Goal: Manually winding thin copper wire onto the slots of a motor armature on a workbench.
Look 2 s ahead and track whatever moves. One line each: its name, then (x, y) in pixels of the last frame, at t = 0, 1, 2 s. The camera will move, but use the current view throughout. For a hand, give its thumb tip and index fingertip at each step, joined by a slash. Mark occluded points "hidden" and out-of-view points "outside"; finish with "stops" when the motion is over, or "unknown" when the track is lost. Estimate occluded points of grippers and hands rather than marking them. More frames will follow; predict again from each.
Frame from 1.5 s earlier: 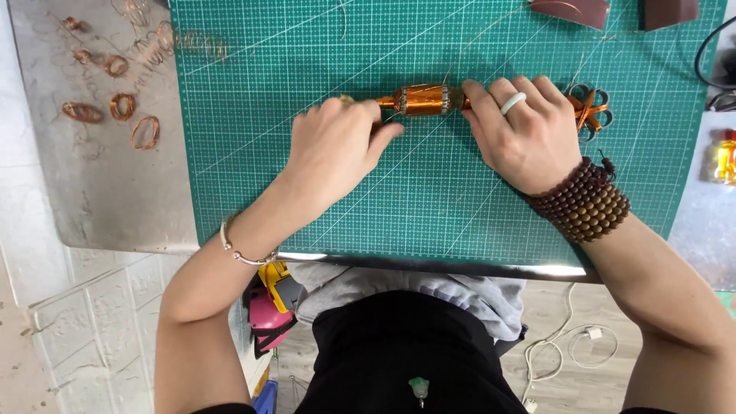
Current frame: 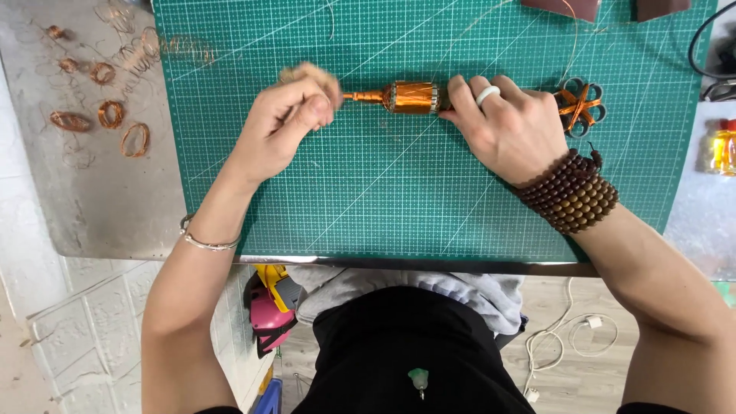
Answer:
thin copper wire strand: (343, 99) (306, 101) hidden
left hand: (329, 103)/(323, 133) (252, 107)/(272, 104) (382, 337)/(380, 336)
right hand: (437, 104)/(463, 85) (437, 104)/(462, 84) (409, 228)/(373, 211)

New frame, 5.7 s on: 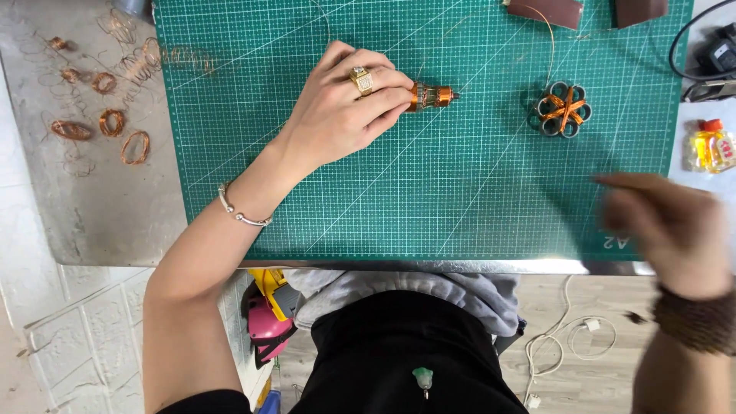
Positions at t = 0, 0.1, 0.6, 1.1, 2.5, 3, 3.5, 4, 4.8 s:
copper-wound motor armature: (412, 95) (412, 97) (410, 95) (406, 92) (403, 87) (393, 87) (398, 88) stops
thin copper wire strand: hidden hidden hidden hidden (432, 110) (417, 115) (405, 119) (415, 114) (433, 106)
left hand: (410, 99)/(410, 96) (410, 99)/(410, 93) (406, 106)/(408, 106) (401, 105)/(406, 98) (408, 108)/(403, 113) (371, 110)/(383, 72) (387, 109)/(397, 74) (386, 109)/(396, 72) (387, 115)/(399, 76)
right hand: (632, 183)/(618, 166) (557, 172)/(549, 134) (599, 3)/outside (732, 75)/(714, 84) (437, 114)/(442, 106) (451, 99)/(460, 100) (456, 95)/(464, 99) (459, 92)/(466, 97) (439, 105)/(449, 98)

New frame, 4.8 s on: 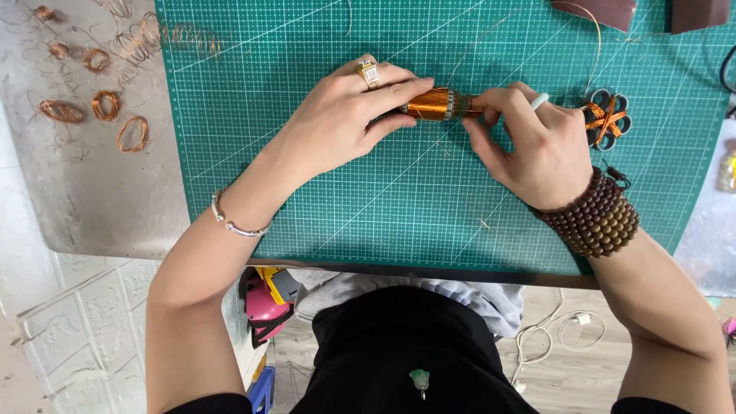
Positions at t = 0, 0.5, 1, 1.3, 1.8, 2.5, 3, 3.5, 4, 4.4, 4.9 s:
left hand: (411, 119)/(429, 78) (409, 120)/(428, 77) (410, 120)/(426, 77) (410, 120)/(426, 77) (410, 120)/(426, 77) (410, 121)/(427, 76) (458, 120)/(457, 90) (422, 114)/(428, 123) (434, 138)/(440, 94) (439, 127)/(435, 124) (430, 122)/(431, 119)
right hand: (470, 112)/(481, 106) (472, 104)/(483, 106) (469, 101)/(480, 99) (459, 98)/(467, 103) (476, 100)/(482, 100) (480, 105)/(485, 104) (515, 103)/(513, 114) (496, 124)/(495, 127) (494, 116)/(502, 119) (484, 127)/(493, 122) (476, 122)/(477, 122)

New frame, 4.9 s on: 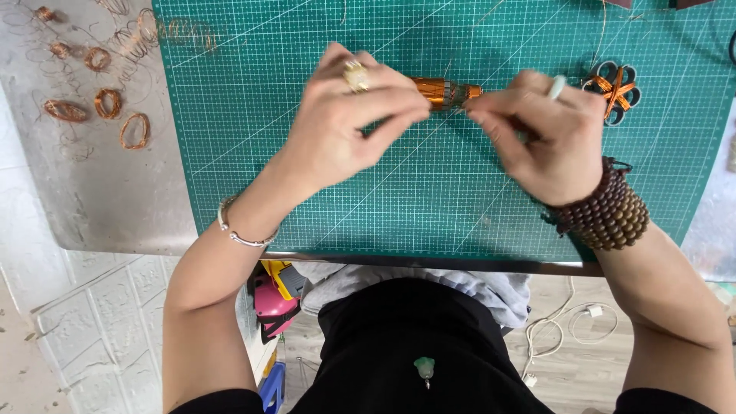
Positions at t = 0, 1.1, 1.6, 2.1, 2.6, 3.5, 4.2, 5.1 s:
copper-wound motor armature: (429, 92) (424, 94) (424, 92) (424, 91) (448, 90) (421, 91) stops
thin copper wire strand: (451, 108) hidden (458, 127) hidden hidden (469, 96) stops
left hand: (425, 109)/(426, 106) (413, 114)/(420, 68) (414, 104)/(420, 67) (412, 101)/(420, 67) (477, 140)/(466, 108) (397, 112)/(412, 59) (398, 110)/(411, 67) (397, 111)/(411, 68)
right hand: (472, 108)/(473, 108) (458, 99)/(464, 87) (477, 119)/(498, 90) (498, 107)/(524, 68) (487, 71)/(514, 85) (487, 90)/(497, 98) (487, 96)/(499, 107) (483, 95)/(495, 105)

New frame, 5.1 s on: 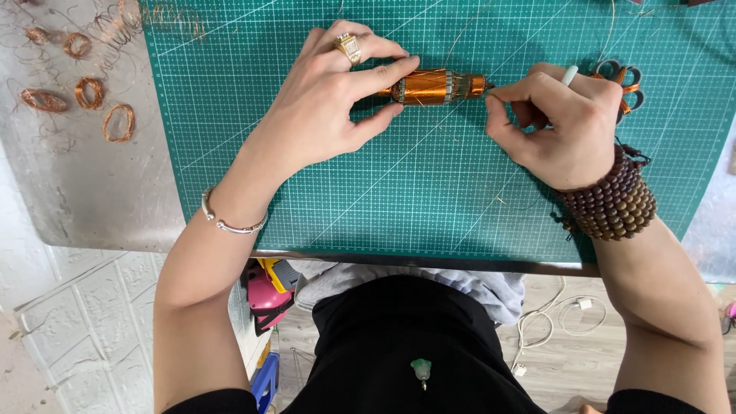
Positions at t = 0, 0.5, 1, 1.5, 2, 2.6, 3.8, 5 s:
thin copper wire strand: (471, 95) (458, 98) hidden hidden hidden hidden (190, 111) hidden
left hand: (399, 107)/(414, 62) (398, 108)/(414, 63) (399, 107)/(414, 62) (399, 106)/(414, 63) (394, 101)/(392, 74) (286, 104)/(275, 120) outside (378, 118)/(389, 136)
right hand: (489, 92)/(501, 103) (469, 99)/(475, 95) (462, 87)/(468, 93) (470, 86)/(479, 92) (478, 91)/(484, 88) (537, 120)/(506, 123) (431, 93)/(441, 92) (439, 93)/(441, 61)

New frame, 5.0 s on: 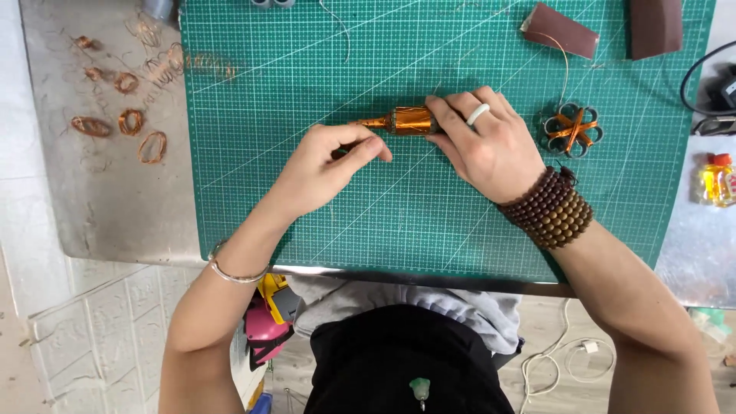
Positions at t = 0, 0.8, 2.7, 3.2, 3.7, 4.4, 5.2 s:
thin copper wire strand: hidden hidden hidden hidden (480, 230) (569, 196) (616, 212)
left hand: (377, 147)/(387, 162) (360, 130)/(326, 164) outside (496, 387)/(470, 387) (387, 175)/(401, 154) (394, 131)/(408, 103) (412, 120)/(422, 104)
right hand: (430, 129)/(431, 103) (429, 128)/(432, 107) (436, 210)/(429, 192) (434, 251)/(399, 256) (504, 228)/(493, 250) (625, 224)/(614, 233) (693, 250)/(684, 261)

